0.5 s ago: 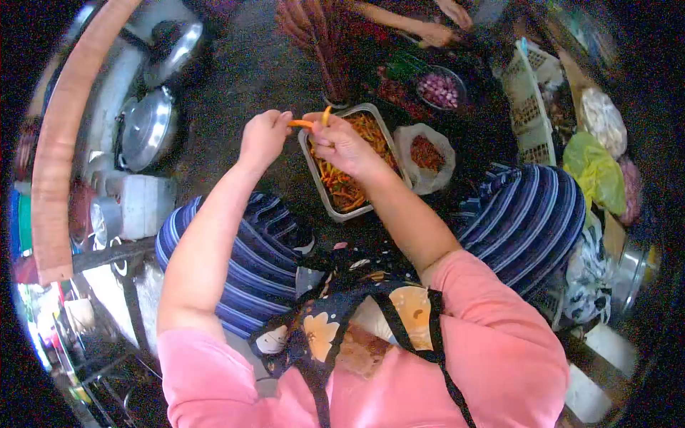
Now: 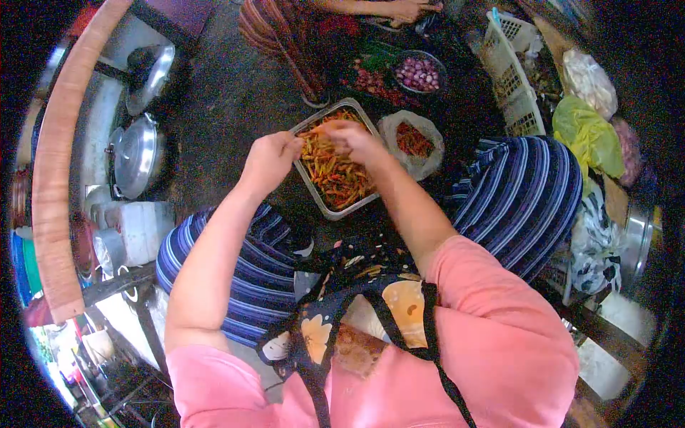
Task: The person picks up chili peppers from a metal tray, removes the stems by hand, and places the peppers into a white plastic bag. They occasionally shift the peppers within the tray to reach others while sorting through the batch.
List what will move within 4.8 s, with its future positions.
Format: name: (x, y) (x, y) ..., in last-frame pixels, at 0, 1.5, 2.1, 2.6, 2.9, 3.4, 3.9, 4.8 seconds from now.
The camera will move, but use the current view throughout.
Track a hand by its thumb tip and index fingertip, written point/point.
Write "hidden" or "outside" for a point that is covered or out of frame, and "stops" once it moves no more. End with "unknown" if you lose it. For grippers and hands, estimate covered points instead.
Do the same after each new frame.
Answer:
left hand: (297, 141)/(291, 148) (293, 149)/(287, 142) (276, 135)/(273, 133) (293, 141)/(289, 142) (295, 158)/(294, 145) (294, 177)/(292, 165) (293, 185)/(287, 177) (294, 187)/(289, 178)
right hand: (330, 129)/(324, 129) (293, 138)/(293, 133) (279, 150)/(280, 140) (304, 144)/(300, 133) (339, 148)/(338, 139) (343, 162)/(344, 152) (341, 162)/(347, 153) (339, 171)/(349, 163)

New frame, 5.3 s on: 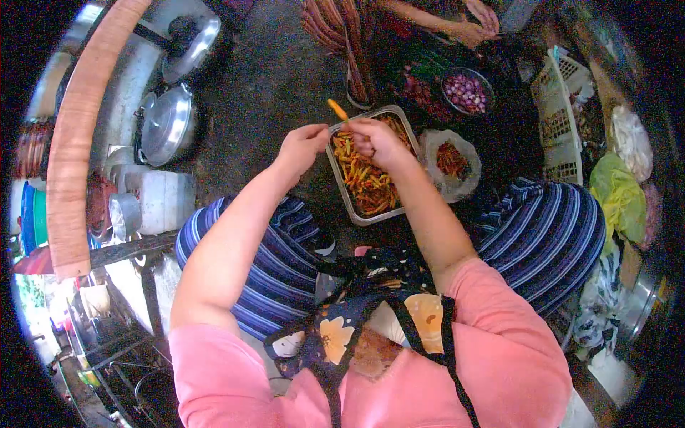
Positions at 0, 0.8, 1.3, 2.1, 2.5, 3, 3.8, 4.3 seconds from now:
long orange chili pepper: (338, 110) (329, 131) (372, 132) hidden hidden hidden hidden hidden
left hand: (330, 135)/(329, 132) (324, 143)/(320, 141) (350, 182)/(347, 174) (345, 177)/(344, 156) (340, 178)/(341, 157) (333, 175)/(333, 154) (324, 139)/(322, 146) (333, 178)/(336, 160)
right hand: (353, 125)/(349, 131) (334, 121)/(329, 125) (372, 115)/(364, 122) (374, 177)/(380, 169) (372, 169)/(375, 165) (365, 169)/(370, 160) (326, 150)/(327, 146) (375, 174)/(380, 168)

